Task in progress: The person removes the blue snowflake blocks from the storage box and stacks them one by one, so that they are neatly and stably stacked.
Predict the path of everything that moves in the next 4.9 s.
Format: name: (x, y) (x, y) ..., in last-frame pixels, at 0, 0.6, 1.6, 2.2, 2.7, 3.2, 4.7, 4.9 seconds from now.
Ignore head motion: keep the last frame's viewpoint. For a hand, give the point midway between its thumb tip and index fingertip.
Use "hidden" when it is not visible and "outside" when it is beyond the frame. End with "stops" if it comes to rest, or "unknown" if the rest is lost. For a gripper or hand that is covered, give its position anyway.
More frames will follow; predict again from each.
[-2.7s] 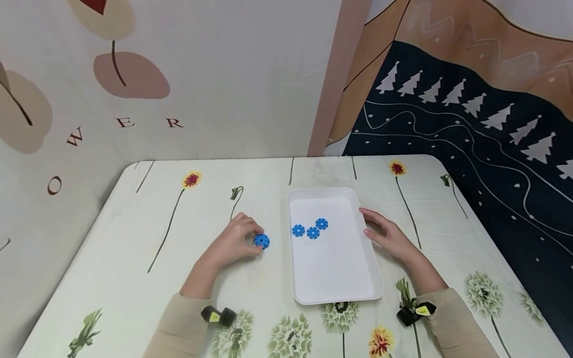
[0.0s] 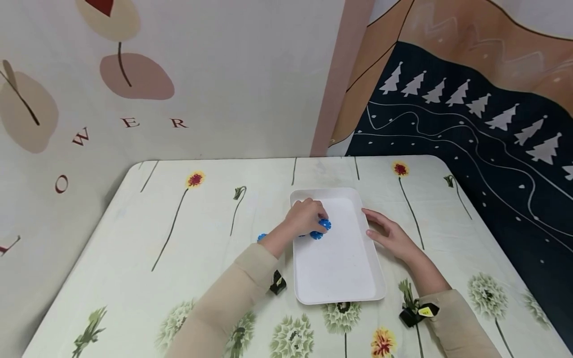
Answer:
blue snowflake block: (325, 225) (324, 227) (322, 223) (309, 224) (297, 229) (283, 232) (264, 239) (264, 239)
left hand: (319, 227) (318, 231) (317, 226) (305, 228) (291, 231) (277, 234) (257, 241) (257, 242)

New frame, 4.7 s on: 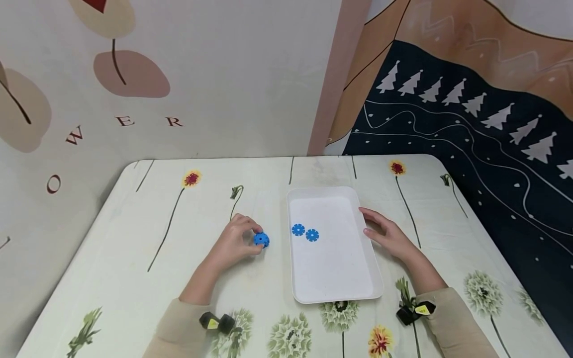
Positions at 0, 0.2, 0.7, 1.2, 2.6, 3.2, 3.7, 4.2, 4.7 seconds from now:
left hand: (254, 241) (254, 242) (254, 242) (254, 242) (277, 233) (301, 235) (306, 236) (306, 240) (305, 241)

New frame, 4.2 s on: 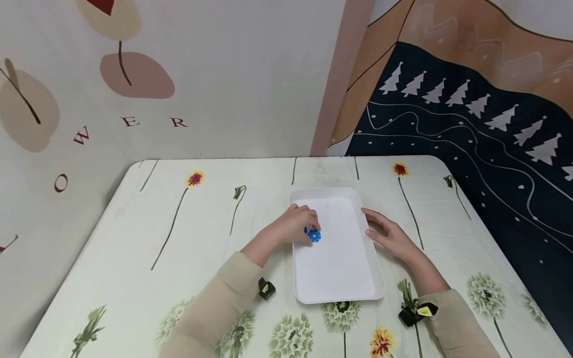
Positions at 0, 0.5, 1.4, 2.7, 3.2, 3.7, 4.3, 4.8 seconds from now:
blue snowflake block: (314, 236) (313, 237) (312, 234) (285, 229) (272, 233) (263, 238) stops
left hand: (308, 240) (308, 241) (306, 236) (278, 231) (265, 236) (257, 240) stops

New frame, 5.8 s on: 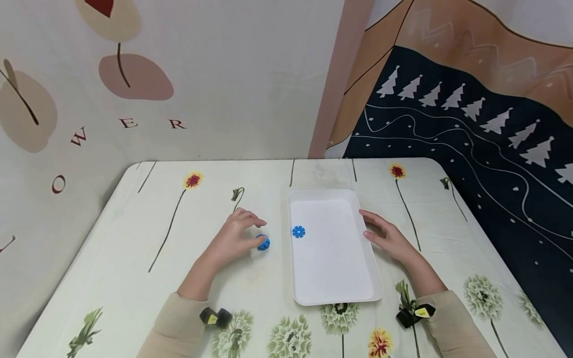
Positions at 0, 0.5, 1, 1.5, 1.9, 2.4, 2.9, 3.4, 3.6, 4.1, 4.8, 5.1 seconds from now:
blue snowflake block: (298, 232) (298, 232) (298, 232) (298, 232) (298, 232) (298, 232) (299, 233) (298, 233) (299, 233) (304, 231) (294, 220) (291, 221)
left hand: (258, 233) (271, 225) (285, 224) (294, 224) (295, 225) (294, 231) (293, 232) (295, 230) (296, 229) (299, 226) (285, 214) (280, 216)

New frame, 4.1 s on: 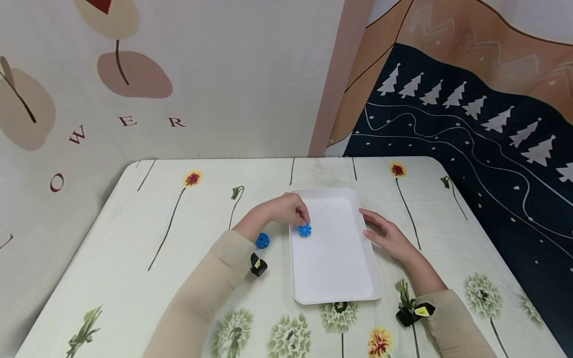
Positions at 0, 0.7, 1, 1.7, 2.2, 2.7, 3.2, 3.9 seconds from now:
blue snowflake block: (304, 230) (294, 219) (290, 220) (272, 229) (262, 236) (261, 238) (261, 239) hidden
left hand: (299, 225) (285, 213) (280, 214) (261, 224) (251, 231) stops

